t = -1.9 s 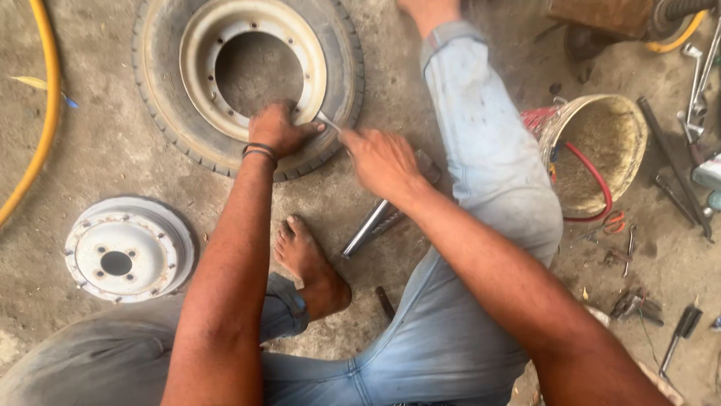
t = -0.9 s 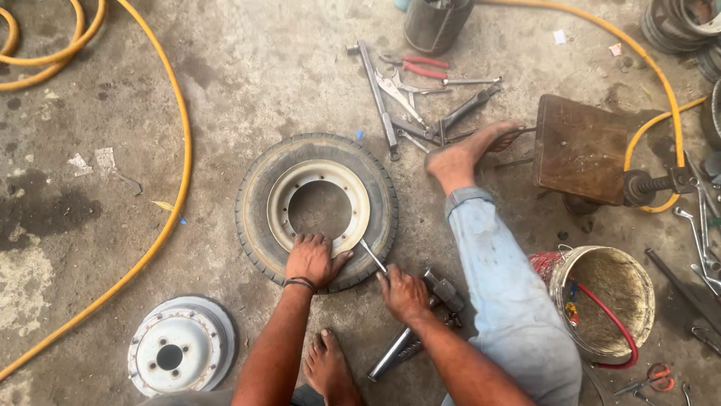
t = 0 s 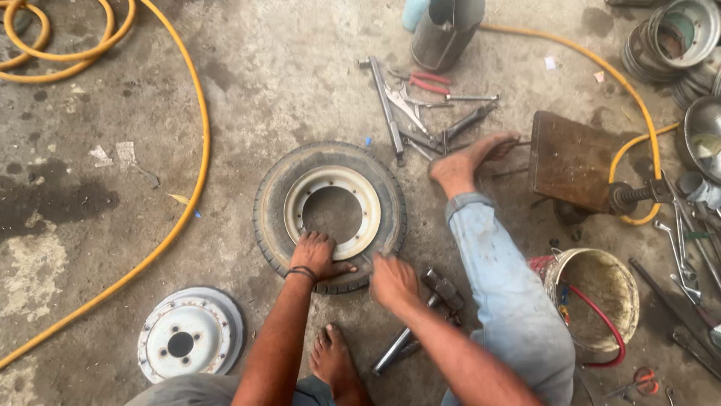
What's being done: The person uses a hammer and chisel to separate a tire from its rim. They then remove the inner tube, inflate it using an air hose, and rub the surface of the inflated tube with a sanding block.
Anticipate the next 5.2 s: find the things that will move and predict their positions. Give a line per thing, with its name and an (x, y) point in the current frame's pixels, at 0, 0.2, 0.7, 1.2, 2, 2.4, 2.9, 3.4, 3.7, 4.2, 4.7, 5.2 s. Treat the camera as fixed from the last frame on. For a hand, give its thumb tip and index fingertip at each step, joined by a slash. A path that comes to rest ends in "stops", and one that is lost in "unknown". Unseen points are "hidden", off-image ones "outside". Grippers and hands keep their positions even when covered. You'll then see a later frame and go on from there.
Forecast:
small black tire: (329, 217) (333, 206) (321, 230) (317, 264) (317, 264) (317, 264) (315, 258) (341, 232) (365, 210) (389, 280) (371, 293) (368, 289)
cream ring-shaped rim half: (331, 212) (334, 201) (321, 219) (308, 249) (247, 294) (127, 367) stops
flat-tipped metal chisel: (370, 261) (373, 266) (398, 240) (381, 239) (403, 216) (406, 242) (410, 274) stops
left hand: (357, 270)/(331, 246) (357, 256)/(334, 241) (352, 271)/(323, 259) (362, 269)/(345, 267) (174, 289)/(202, 287) (195, 281)/(155, 281) (365, 305)/(333, 258) unknown
right hand: (372, 271)/(376, 265) (376, 280)/(388, 284) (390, 257)/(408, 262) (383, 254)/(392, 253) (413, 248)/(421, 242) (407, 253)/(427, 249) (423, 235)/(423, 232) (412, 230)/(407, 239) (391, 218)/(354, 209) (389, 231)/(351, 226) (384, 236)/(342, 237) (385, 238)/(346, 230)

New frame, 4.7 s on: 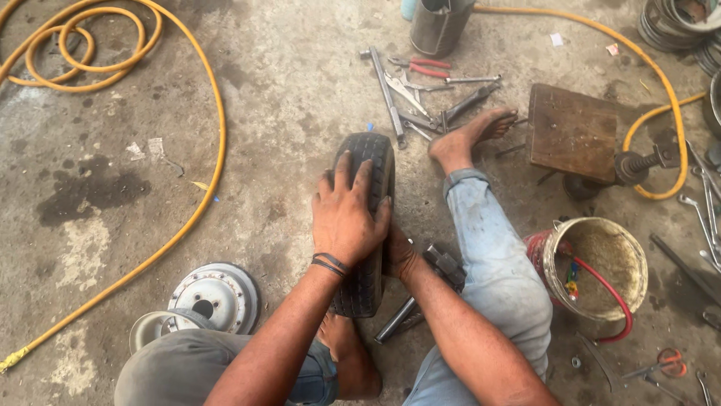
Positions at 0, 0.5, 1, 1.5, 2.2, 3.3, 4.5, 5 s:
small black tire: (360, 220) (361, 221) (383, 234) (363, 252) (307, 217) (343, 207) (275, 192) (275, 192)
gray rubber inner tube: hidden hidden hidden (379, 226) (308, 224) outside (320, 244) (319, 258)
yellow air hose: (205, 203) (205, 203) (205, 203) (205, 203) (205, 203) (205, 203) (163, 266) (194, 230)
left hand: (384, 204)/(365, 159) (369, 179)/(332, 157) (407, 211)/(356, 182) (377, 216)/(325, 176) (245, 193)/(225, 199) (323, 187)/(279, 160) (205, 190)/(206, 191) unknown
right hand: (384, 202)/(348, 207) (384, 203)/(352, 202) (398, 211)/(371, 206) (374, 218)/(375, 203) (310, 229)/(311, 233) outside (360, 298)/(361, 271) (497, 259)/(504, 246)

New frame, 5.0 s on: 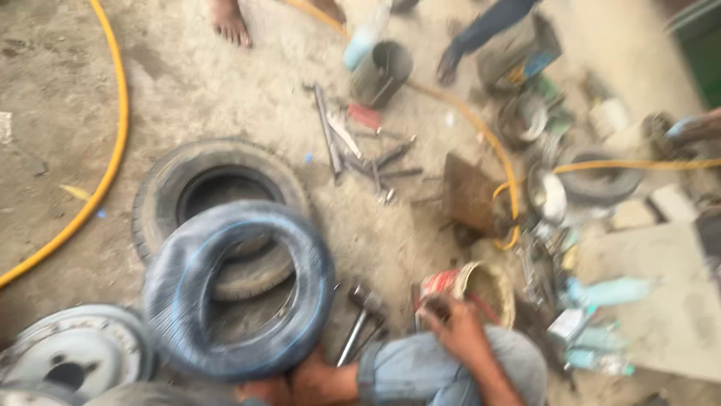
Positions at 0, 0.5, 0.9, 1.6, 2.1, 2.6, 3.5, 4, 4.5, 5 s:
gray rubber inner tube: (239, 290) (239, 290) (239, 290) (239, 290) (255, 265) (298, 269) (334, 318) (317, 282) (317, 267) (305, 274)
yellow air hose: (55, 244) (98, 204) (237, 314) (321, 293) (303, 354) outside (370, 393) outside outside outside
right hand: (427, 299)/(431, 287) (392, 256)/(391, 251) (283, 168)/(282, 191) (625, 349)/(610, 344) (607, 326)/(575, 306) (339, 331)/(338, 289) (443, 254)/(437, 238) (352, 284)/(343, 283) (316, 273)/(299, 266) (325, 265)/(306, 270)

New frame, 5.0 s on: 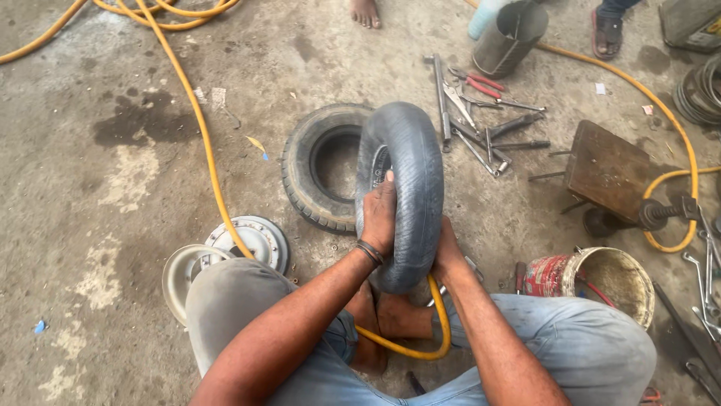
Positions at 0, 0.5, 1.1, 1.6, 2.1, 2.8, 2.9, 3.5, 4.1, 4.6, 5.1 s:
gray rubber inner tube: (401, 194) (403, 182) (406, 186) (419, 192) (445, 180) (453, 176) (459, 177) (434, 186) (438, 189) (582, 231) (443, 158)
yellow air hose: (417, 354) (421, 346) (430, 347) (418, 354) (421, 358) (420, 349) (422, 345) (427, 344) (429, 346) (256, 210) (436, 317)
left hand: (388, 177)/(409, 194) (387, 182)/(404, 206) (378, 182)/(406, 195) (451, 229)/(414, 154) (449, 253)/(451, 182) (446, 264)/(423, 184) (445, 265)/(416, 182) (426, 249)/(388, 178) (421, 250)/(385, 178) (403, 311)/(399, 230) (448, 249)/(422, 171)
right hand: (423, 212)/(407, 216) (415, 217)/(406, 213) (422, 215)/(411, 217) (446, 204)/(426, 206) (440, 206)/(420, 204) (441, 202)/(422, 203) (442, 203)/(423, 204) (439, 207)/(424, 211) (442, 207)/(426, 217) (468, 219)/(464, 209) (436, 208)/(426, 204)

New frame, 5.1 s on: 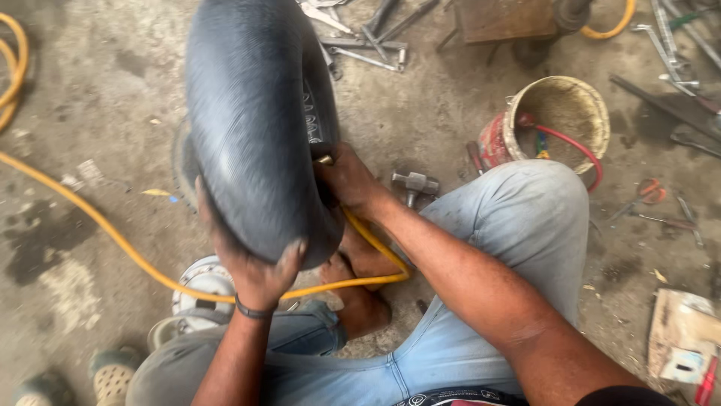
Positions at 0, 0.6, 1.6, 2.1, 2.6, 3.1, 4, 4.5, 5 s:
gray rubber inner tube: (264, 126) (296, 164) (147, 370) hidden (282, 393) (288, 256) (352, 218) (260, 288) (329, 244)
yellow air hose: (372, 281) (370, 282) (407, 279) outside hidden hidden (110, 400) stops
red and white bucket: (546, 124) (546, 124) (546, 124) (546, 124) (546, 124) (538, 149) (545, 183) stops
red hose with pressure gauge: (580, 148) (580, 148) (580, 148) (580, 148) (580, 148) (597, 163) (643, 207) (587, 248) (564, 282)
left hand: (309, 241)/(206, 188) (317, 196)/(283, 149) (209, 277)/(94, 223) outside (252, 255)/(221, 235) (236, 266)/(170, 235) (304, 261)/(266, 214) (205, 326)/(161, 339) (310, 278)/(218, 250)
right hand: (313, 171)/(307, 169) (308, 182)/(299, 194) (360, 180)/(378, 174) outside unknown

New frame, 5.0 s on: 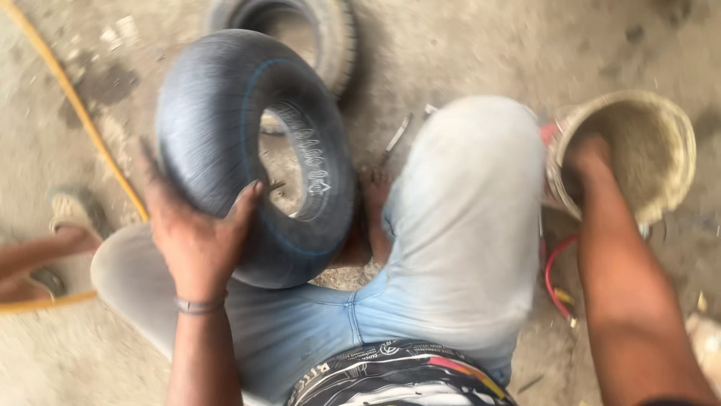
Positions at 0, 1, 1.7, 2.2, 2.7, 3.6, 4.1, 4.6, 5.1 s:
gray rubber inner tube: (255, 158) (251, 158) (235, 143) (175, 117) (175, 117) (175, 117) (175, 117) (175, 117) (200, 125)
reddish sandpaper piece: hidden (655, 155) (247, 111) (290, 138) (284, 131) (302, 117) (341, 91) (334, 133) (317, 132)
wooden sanding block: hidden hidden (292, 172) (294, 95) (334, 107) (227, 226) (352, 68) (349, 124) (331, 135)
left hand: (262, 190)/(143, 139) (260, 161)/(216, 75) (261, 134)/(202, 69) (258, 131)/(272, 140) (270, 152)/(290, 135) (299, 131)/(287, 120) (342, 189)/(322, 113) (315, 151)/(290, 106) (215, 128)/(140, 43)
right hand: (561, 155)/(576, 147) (629, 152)/(636, 148) (274, 96)/(264, 86) (297, 153)/(283, 132) (338, 104)/(340, 102) (221, 214)/(233, 161) (355, 78)/(364, 47) (337, 115)/(341, 54) (322, 110)/(323, 32)

